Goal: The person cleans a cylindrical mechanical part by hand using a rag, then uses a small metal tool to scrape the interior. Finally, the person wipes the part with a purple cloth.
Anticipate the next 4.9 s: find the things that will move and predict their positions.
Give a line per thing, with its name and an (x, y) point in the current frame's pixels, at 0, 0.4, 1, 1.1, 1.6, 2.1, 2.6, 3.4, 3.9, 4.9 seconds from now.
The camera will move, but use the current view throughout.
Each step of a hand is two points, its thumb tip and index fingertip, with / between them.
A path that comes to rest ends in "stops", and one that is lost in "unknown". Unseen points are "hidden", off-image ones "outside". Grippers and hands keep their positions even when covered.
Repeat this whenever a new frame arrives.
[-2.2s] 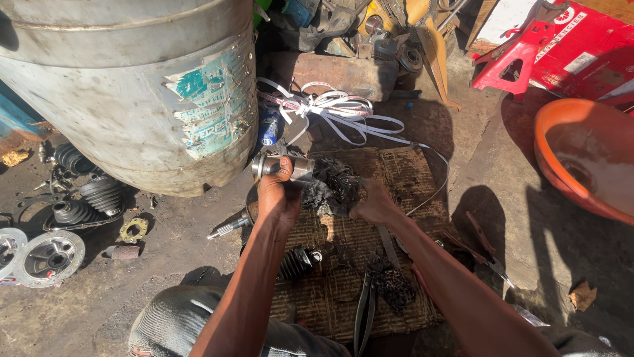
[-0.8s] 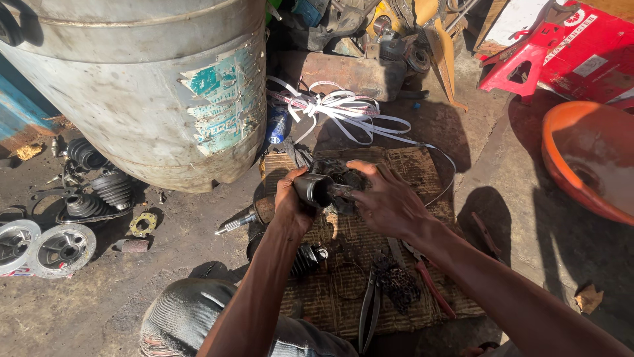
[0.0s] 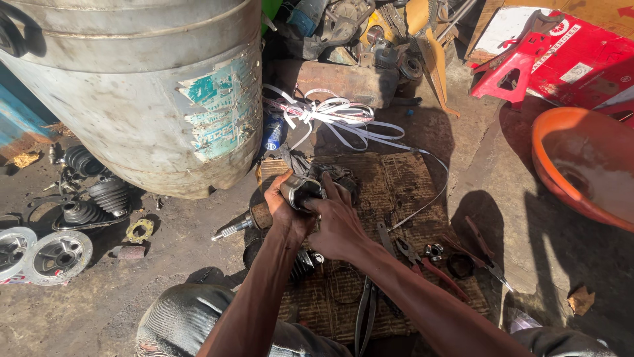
cylindrical metal joint housing: (301, 192) (290, 192) (277, 185) (279, 186) (284, 187) (310, 194) (329, 206) (325, 202) (326, 200) (301, 190)
left hand: (287, 174)/(302, 174) (266, 182)/(286, 177) (252, 177)/(262, 166) (254, 179)/(264, 170) (261, 177)/(272, 168) (300, 171)/(322, 175) (323, 189)/(335, 202) (320, 182)/(333, 194) (316, 181)/(329, 192) (287, 173)/(301, 178)
right hand: (309, 238)/(305, 205) (296, 241)/(295, 208) (352, 211)/(361, 187) (349, 210)/(362, 191) (340, 206)/(349, 202) (366, 207)/(360, 188) (352, 189)/(342, 195) (338, 199)/(340, 200) (356, 207)/(331, 200) (320, 200)/(329, 196)

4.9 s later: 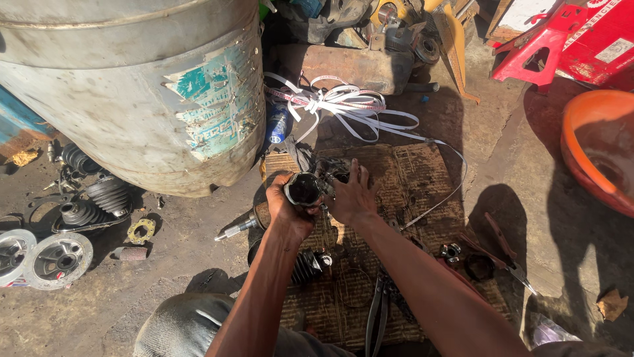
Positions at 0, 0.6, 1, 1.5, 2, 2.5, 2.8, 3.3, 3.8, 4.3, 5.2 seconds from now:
cylindrical metal joint housing: (304, 189) (308, 195) (314, 194) (309, 194) (301, 185) (297, 198) (301, 197) (308, 194) (316, 200) (324, 197) (314, 192)
left hand: (289, 172)/(305, 177) (298, 172)/(315, 175) (300, 168)/(319, 177) (293, 175)/(310, 176) (277, 175)/(296, 164) (276, 177)/(294, 166) (283, 177)/(299, 166) (282, 186)/(297, 183) (292, 190)/(304, 194) (305, 192)/(315, 187) (297, 167)/(304, 167)
right hand: (326, 198)/(336, 193) (348, 210)/(351, 182) (344, 205)/(327, 204) (318, 230)/(320, 211) (339, 232)/(331, 191) (332, 226)/(339, 229) (339, 215)/(340, 218) (356, 241)/(331, 219) (344, 256)/(342, 197) (328, 247)/(346, 176) (393, 208)/(344, 231)

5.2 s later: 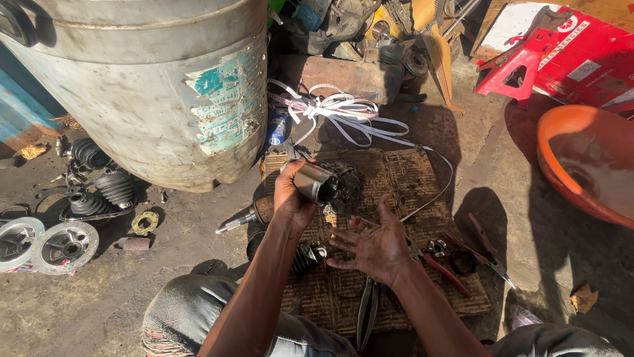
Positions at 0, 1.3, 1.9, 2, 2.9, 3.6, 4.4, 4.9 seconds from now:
cylindrical metal joint housing: (315, 182) (321, 200) (322, 201) (322, 201) (315, 197) (314, 196) stops
left hand: (301, 160)/(307, 160) (314, 177)/(319, 181) (316, 179)/(320, 183) (314, 179)/(320, 183) (303, 176)/(310, 176) (301, 178)/(307, 178) (302, 168)/(311, 173) (301, 170)/(310, 175)
right hand: (386, 197)/(342, 218) (362, 214)/(328, 209) (352, 204)/(345, 213) (350, 204)/(350, 212) (359, 229)/(338, 198) (358, 239)/(340, 202) (335, 235)/(327, 193) (344, 233)/(330, 194)

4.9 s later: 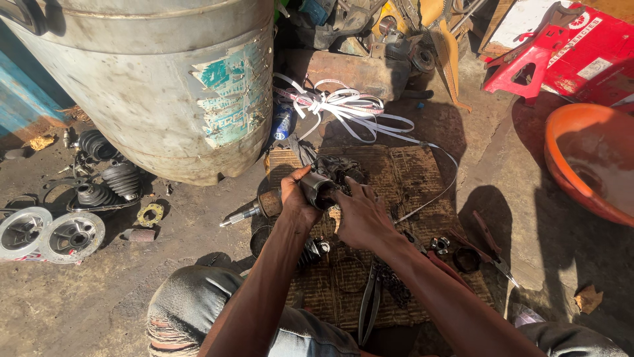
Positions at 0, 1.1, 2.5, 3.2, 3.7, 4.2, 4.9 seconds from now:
right hand: (349, 231)/(335, 191) (345, 226)/(325, 192) (339, 236)/(338, 193) (349, 244)/(336, 214) (323, 236)/(324, 196) (332, 247)/(330, 210) (330, 234)/(335, 199)

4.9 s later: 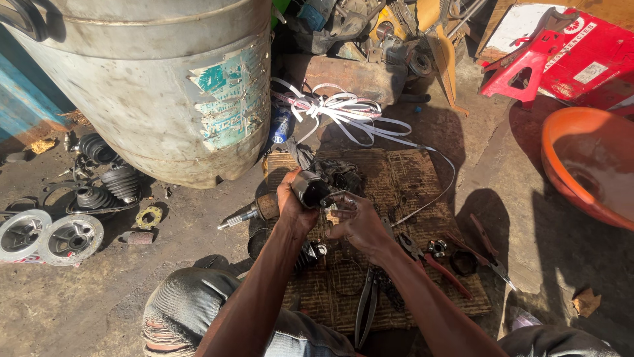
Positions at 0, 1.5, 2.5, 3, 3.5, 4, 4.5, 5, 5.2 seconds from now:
cylindrical metal joint housing: (310, 188) (313, 193) (305, 188) (300, 187) (301, 187) (302, 185) (314, 195) (319, 205) (331, 207)
dark purple patterned cloth: (390, 292) (390, 292) (390, 292) (390, 292) (390, 292) (390, 292) (390, 271) (408, 224) (367, 208)
greasy grey-black rag: (342, 178) (342, 178) (342, 178) (342, 178) (331, 174) (327, 171) (349, 178) stops
left hand: (298, 168)/(306, 171) (302, 167)/(308, 171) (286, 163)/(298, 169) (285, 167)/(295, 168) (285, 167)/(295, 170) (289, 163)/(303, 167) (298, 171)/(306, 178) (308, 181)/(316, 188) (320, 197)/(340, 199)
right hand: (328, 235)/(333, 201) (338, 233)/(325, 195) (320, 233)/(313, 190) (353, 225)/(356, 188) (332, 202)/(335, 179) (329, 195)/(337, 182) (396, 279)/(395, 237) (422, 223)/(427, 196) (384, 232)/(393, 199)

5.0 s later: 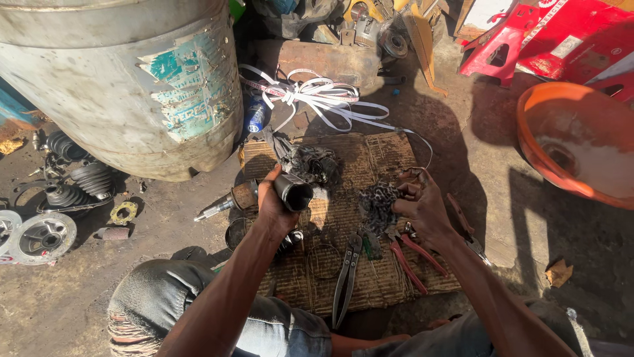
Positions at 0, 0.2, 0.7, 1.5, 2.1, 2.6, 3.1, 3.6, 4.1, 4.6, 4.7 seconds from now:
cylindrical metal joint housing: (292, 191) (304, 193) (300, 194) (324, 179) (337, 183) (317, 186) (332, 190) (326, 189) (317, 185) (330, 198) (327, 197)
dark purple patterned cloth: (379, 206) (331, 191) (318, 198) (340, 194) (353, 202) (378, 188) (346, 213) (342, 211) (336, 204) (344, 221) (339, 216)
left hand: (279, 167)/(289, 174) (292, 183)/(314, 185) (299, 183)/(315, 183) (324, 165)/(312, 170) (336, 172)/(340, 178) (311, 160)/(320, 169) (322, 169)/(327, 177) (317, 175)/(321, 180) (308, 172)/(317, 175) (323, 177)/(311, 194) (321, 178)/(318, 190)
right hand: (394, 205)/(400, 177) (349, 215)/(358, 181) (361, 215)/(347, 195) (344, 225)/(344, 221) (363, 220)/(373, 227) (401, 173)/(381, 192) (367, 225)/(365, 213) (361, 238)/(354, 212) (357, 244)/(347, 214) (350, 239)/(348, 233) (344, 237)/(349, 238)

